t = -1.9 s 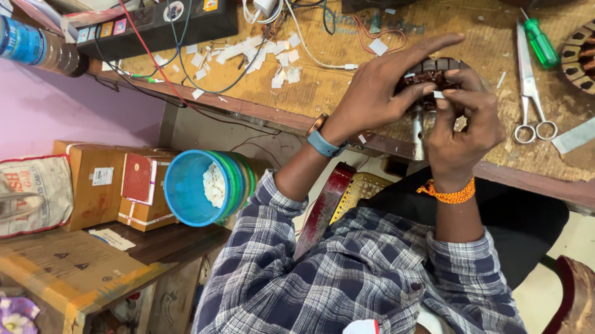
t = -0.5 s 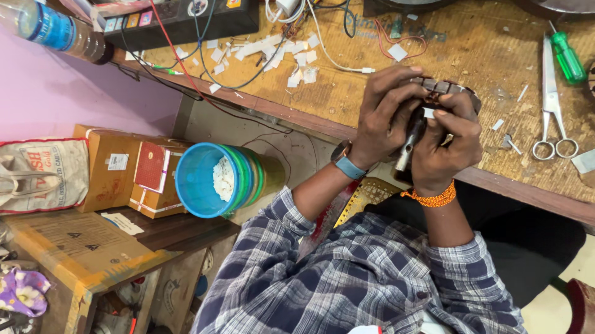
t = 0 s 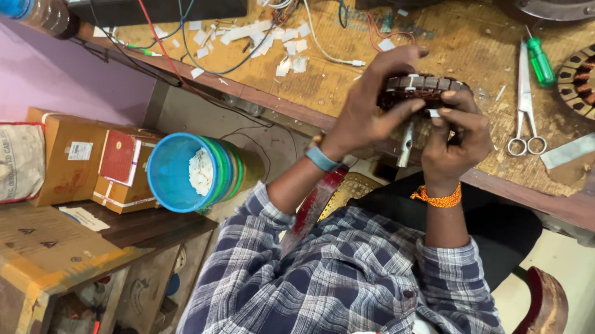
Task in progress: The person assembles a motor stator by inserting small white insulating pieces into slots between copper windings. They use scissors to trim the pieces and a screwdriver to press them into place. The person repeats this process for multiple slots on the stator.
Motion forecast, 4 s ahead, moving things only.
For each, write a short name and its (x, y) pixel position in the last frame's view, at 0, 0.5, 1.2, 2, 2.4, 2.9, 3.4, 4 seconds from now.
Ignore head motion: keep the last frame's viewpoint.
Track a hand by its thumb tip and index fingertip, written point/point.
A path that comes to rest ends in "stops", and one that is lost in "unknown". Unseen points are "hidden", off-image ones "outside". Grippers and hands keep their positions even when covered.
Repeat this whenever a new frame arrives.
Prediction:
copper-wound motor stator with silver shaft: (424, 93) (447, 95) (442, 94) (455, 102) (460, 100) (462, 102) (462, 101) (455, 104)
small white insulating piece: (433, 113) (472, 97) (462, 99) (469, 111) (476, 110) (478, 111) (475, 107) (475, 106)
left hand: (419, 105)/(418, 62) (446, 107)/(457, 61) (447, 110)/(457, 60) (459, 113)/(465, 86) (468, 115)/(464, 84) (476, 115)/(465, 91) (472, 112)/(465, 89) (462, 115)/(457, 92)
right hand: (435, 107)/(449, 109) (479, 93)/(490, 99) (480, 109)/(476, 101) (490, 118)/(488, 119) (494, 112)/(491, 115) (503, 119)/(489, 120) (484, 112)/(483, 110) (489, 114)/(484, 109)

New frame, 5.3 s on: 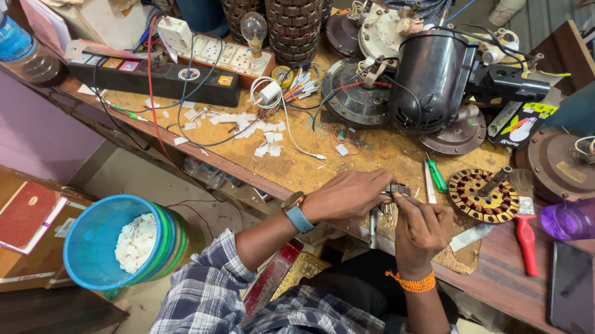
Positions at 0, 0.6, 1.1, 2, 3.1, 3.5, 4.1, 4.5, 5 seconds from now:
copper-wound motor stator with silver shaft: (385, 192) (381, 208) (375, 204) (372, 205) (369, 208) (370, 209) (369, 209) (373, 206) (374, 210)
small white insulating piece: hidden (388, 209) (384, 214) (372, 216) (372, 218) (372, 219) (369, 218) (375, 212) (379, 218)
left hand: (389, 201)/(385, 183) (375, 221)/(386, 193) (376, 221)/(373, 192) (373, 220)/(367, 194) (373, 220)/(371, 197) (374, 220)/(371, 196) (371, 221)/(366, 197) (371, 219)/(375, 191) (374, 219)/(380, 197)
right hand: (399, 196)/(400, 194) (392, 211)/(403, 200) (381, 219)/(391, 200) (369, 216)/(380, 199) (368, 220)/(380, 204) (373, 222)/(379, 204) (369, 215)/(377, 202) (376, 215)/(386, 196) (381, 223)/(382, 196)

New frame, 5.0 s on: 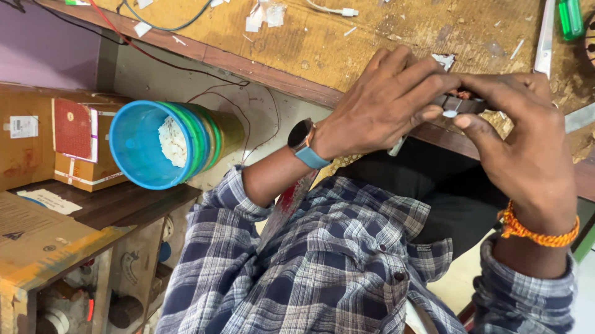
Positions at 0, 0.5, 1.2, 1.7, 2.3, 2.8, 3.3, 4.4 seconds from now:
copper-wound motor stator with silver shaft: (443, 100) (447, 96) (450, 95) (449, 91) (448, 93) (443, 68) (454, 87) (453, 102)
small white insulating piece: (450, 113) (447, 109) (454, 108) (453, 115) (463, 108) (457, 79) hidden hidden
green-handled screwdriver: (570, 15) (570, 15) (570, 15) (570, 15) (570, 15) (570, 15) (570, 15) outside
left hand: (440, 114)/(455, 76) (437, 109)/(452, 73) (447, 115)/(452, 68) (449, 122)/(447, 81) (450, 128)/(443, 89) (449, 93)/(436, 27) (445, 96)/(491, 27) (456, 124)/(488, 56)
right hand: (452, 121)/(460, 77) (444, 110)/(467, 73) (453, 108)/(477, 76) (459, 112)/(474, 82) (464, 110)/(470, 90) (453, 111)/(479, 64) outside (579, 150)/(573, 133)

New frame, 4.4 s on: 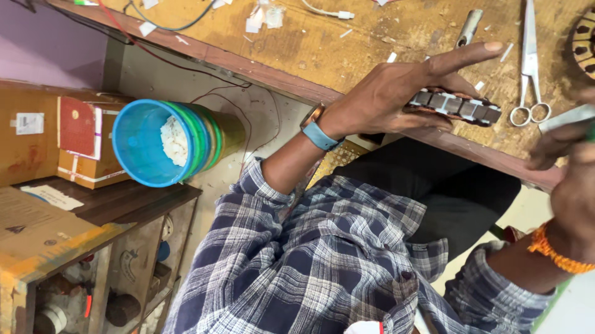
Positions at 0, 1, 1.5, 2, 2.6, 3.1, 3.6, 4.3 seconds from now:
copper-wound motor stator with silver shaft: (448, 105) (460, 101) (446, 102) (451, 96) (457, 97) (456, 101) (455, 102) (461, 93)
green-handled screwdriver: (589, 132) (525, 146) (521, 139) (565, 128) outside (557, 142) (546, 135) (536, 159)
left hand: (451, 126)/(479, 62) (463, 124)/(483, 87) (449, 118)/(471, 92) (460, 116)/(481, 79) (455, 119)/(475, 78) (461, 127)/(478, 84) (467, 125)/(488, 89) (480, 113)/(494, 77)
right hand: (564, 153)/(558, 137) (503, 150)/(515, 132) (488, 136)/(499, 119) (543, 116)/(545, 103) outside (555, 144)/(594, 131) (548, 144)/(564, 113) (526, 147)/(556, 133)

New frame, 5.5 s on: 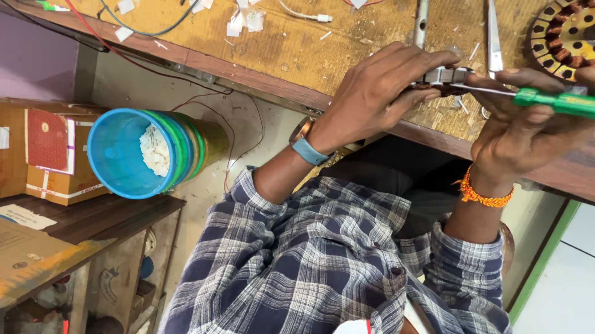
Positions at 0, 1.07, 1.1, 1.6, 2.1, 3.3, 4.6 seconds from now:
copper-wound motor stator with silver shaft: (428, 80) (429, 77) (428, 77) (430, 82) (457, 79) (435, 76) (432, 80)
green-handled screwdriver: (539, 98) (528, 105) (524, 108) (523, 124) (569, 94) (519, 127) (528, 99)
left hand: (437, 97)/(454, 51) (452, 98)/(456, 57) (452, 98)/(456, 57) (451, 101)/(457, 59) (443, 91)/(452, 54) (443, 94)/(460, 55) (434, 98)/(447, 51)
right hand: (545, 112)/(587, 83) (526, 116)/(549, 96) (523, 117)/(545, 99) (514, 119)/(547, 104) (580, 106)/outside (501, 116)/(536, 97) (535, 111)/(545, 81)

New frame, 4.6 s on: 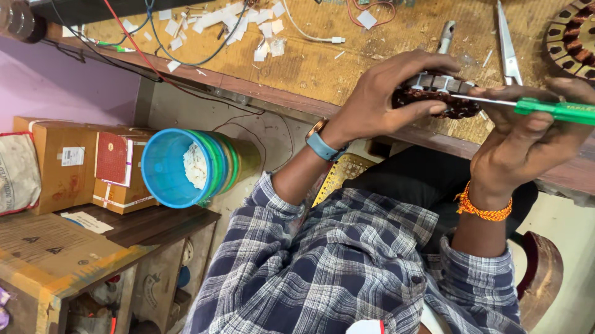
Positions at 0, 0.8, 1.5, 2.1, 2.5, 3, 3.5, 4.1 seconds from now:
copper-wound motor stator with silver shaft: (437, 95) (440, 93) (444, 87) (452, 95) (428, 83) (408, 118) (429, 100) (432, 109)
green-handled screwdriver: (536, 108) (523, 123) (570, 86) (588, 81) (543, 82) (498, 80) (560, 93) (533, 115)
left hand: (441, 111)/(449, 67) (453, 103)/(469, 65) (420, 77)/(426, 53) (445, 97)/(459, 64) (428, 81)/(430, 28) (419, 88)/(447, 65) (420, 109)/(430, 74) (426, 126)/(438, 84)
right hand: (542, 119)/(553, 90) (509, 122)/(521, 110) (587, 102)/(582, 84) outside/(592, 75) (562, 97)/(556, 77) (511, 93)/(507, 64) (593, 108)/(556, 86) (544, 131)/(548, 95)

